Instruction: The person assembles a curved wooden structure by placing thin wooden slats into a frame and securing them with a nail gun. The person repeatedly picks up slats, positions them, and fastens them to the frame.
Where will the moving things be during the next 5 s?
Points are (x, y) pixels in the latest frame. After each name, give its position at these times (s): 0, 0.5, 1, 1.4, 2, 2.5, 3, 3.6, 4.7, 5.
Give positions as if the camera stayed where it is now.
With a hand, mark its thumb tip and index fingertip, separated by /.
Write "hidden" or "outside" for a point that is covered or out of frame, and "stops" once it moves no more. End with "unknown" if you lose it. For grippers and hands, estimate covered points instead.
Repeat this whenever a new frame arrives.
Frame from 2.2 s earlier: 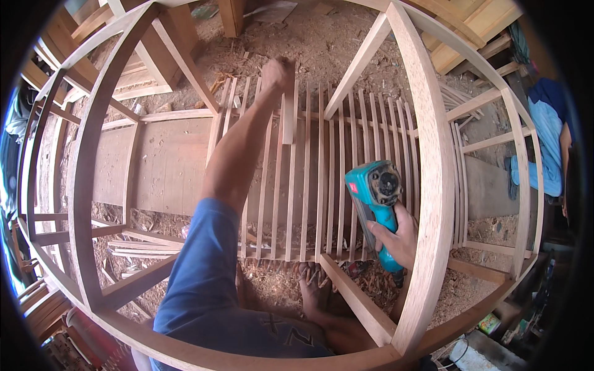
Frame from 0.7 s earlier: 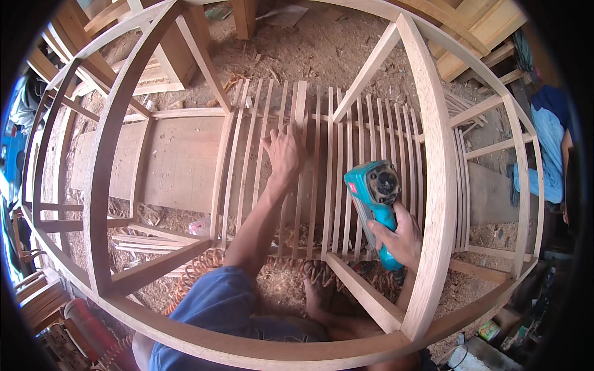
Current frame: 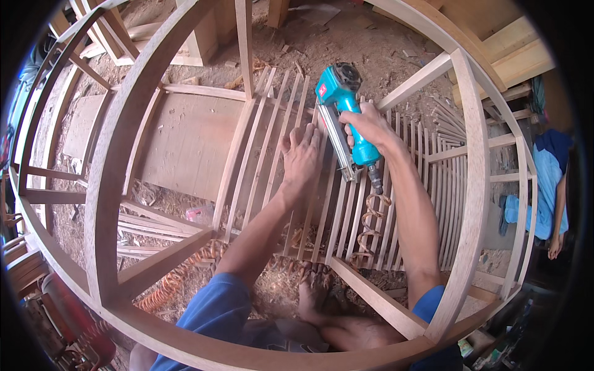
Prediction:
teal pneumatic nail gun: (345, 113) (343, 113) (391, 177) (399, 220) (391, 215) (389, 215) (388, 209) (347, 108) (371, 144) (394, 214)
short wooden spacer block: (315, 117) (313, 118) (320, 120) (326, 108) (302, 108) (304, 115) (311, 104) (310, 113) (312, 107) (307, 114)
orange coiled air hose: (369, 227) (370, 226) (377, 275) (340, 280) (327, 275) (329, 274) (326, 277) (369, 235) (367, 264) (333, 285)
left hand: (314, 151)/(314, 129) (312, 152)/(314, 129) (324, 103)/(318, 94) (345, 68)/(341, 64) (316, 63)/(313, 63) (315, 75)/(311, 73) (304, 118)/(297, 111) (300, 146)/(298, 133) (307, 128)/(299, 115) (316, 79)/(309, 71)
right hand: (342, 118)/(345, 124) (339, 116)/(345, 128) (382, 193)/(385, 194) (395, 234)/(397, 233) (384, 233)/(388, 229) (381, 233)/(386, 229) (381, 226)/(384, 223) (340, 119)/(346, 125) (366, 158)/(370, 168) (385, 228)/(387, 224)

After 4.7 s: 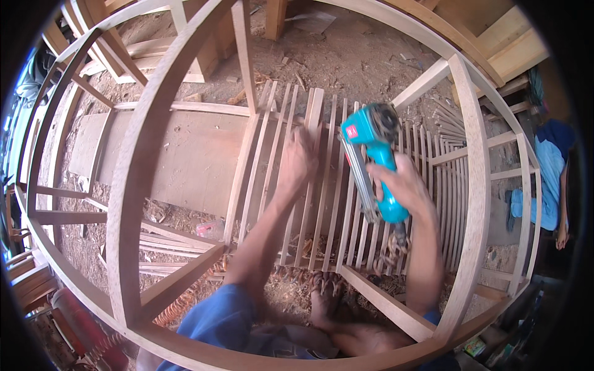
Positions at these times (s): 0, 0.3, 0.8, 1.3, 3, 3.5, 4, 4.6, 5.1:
teal pneumatic nail gun: (375, 154) (401, 221) (396, 220) (392, 226) (319, 118) (352, 148) (386, 234) (378, 228) (384, 233)
short wooden spacer block: (315, 119) (310, 125) (325, 106) (295, 112) (293, 129) (301, 113) (294, 129) (285, 92) (280, 122)
orange coiled air hose: (376, 271) (344, 293) (343, 293) (344, 293) (364, 234) (381, 257) (346, 298) stops
left hand: (311, 140)/(302, 127) (317, 90)/(310, 82) (338, 48)/(328, 39) (303, 73)/(300, 70) (302, 148)/(292, 132) (297, 132)/(290, 121) (308, 97)/(297, 96) (294, 56)/(286, 53) (288, 81)/(283, 83)
right hand: (370, 169)/(375, 177) (393, 235)/(394, 231) (388, 237)/(392, 235) (385, 243)/(389, 239) (315, 124)/(323, 133) (349, 164)/(355, 163) (379, 249)/(385, 238) (372, 247)/(378, 229) (378, 251)/(385, 232)

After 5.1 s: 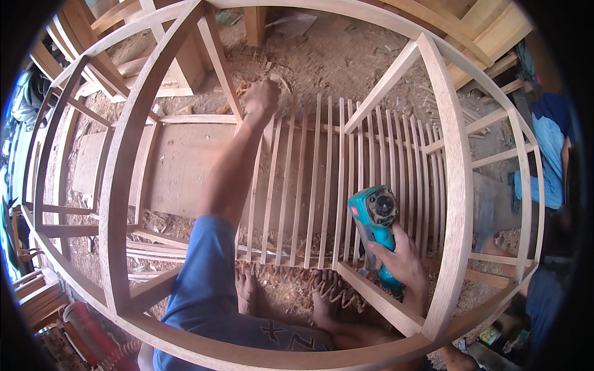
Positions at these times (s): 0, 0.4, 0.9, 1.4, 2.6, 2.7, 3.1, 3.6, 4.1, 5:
teal pneumatic nail gun: (377, 226) (373, 225) (367, 151) (289, 110) (377, 195) (385, 218) (387, 238) (381, 238) stops
short wooden spacer block: (269, 126) (273, 125) (274, 119) (272, 131) (278, 125) (274, 131) (269, 129) (272, 120) (258, 115) (260, 114)
orange coiled air hose: (342, 296) (338, 293) (385, 262) (357, 220) (326, 288) (330, 288) (342, 299) (340, 294) (338, 295) (331, 292)
left hand: (272, 86)/(268, 88) (272, 99)/(265, 95) (279, 157)/(269, 142) (278, 159)/(274, 146) (285, 105)/(273, 98) (285, 102)/(274, 99) (279, 114)/(276, 108) (272, 122)/(260, 115) (254, 142)/(250, 132) (260, 131)/(253, 126)
right hand: (371, 245)/(379, 225) (369, 244)/(377, 226) (364, 167)/(368, 158) (288, 116)/(296, 120) (370, 213)/(375, 210) (376, 237)/(381, 231) (378, 254)/(383, 244) (374, 253)/(379, 241) stops

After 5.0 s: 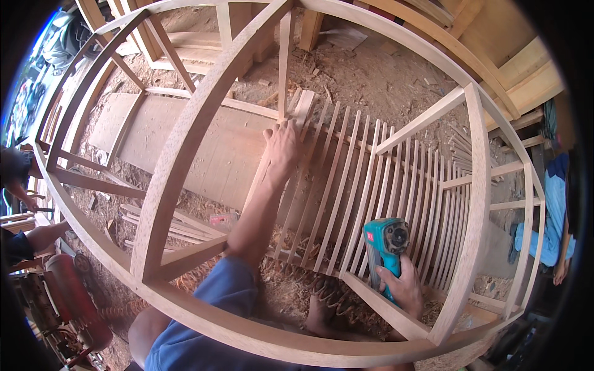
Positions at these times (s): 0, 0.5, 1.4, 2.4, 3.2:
teal pneumatic nail gun: (387, 256) (370, 152) (318, 118) (313, 117) (403, 272)
short wooden spacer block: (301, 116) (303, 117) (295, 135) (296, 136) (300, 108)
orange coiled air hose: (334, 299) (382, 264) (364, 232) (356, 228) (345, 310)
left hand: (297, 131)/(292, 125) (311, 155)/(298, 144) (296, 168)/(293, 154) (305, 168)/(294, 155) (306, 105)/(301, 106)
right hand: (379, 269)/(386, 256) (366, 163)/(369, 168) (313, 121)/(319, 127) (304, 115)/(309, 122) (394, 283)/(399, 281)

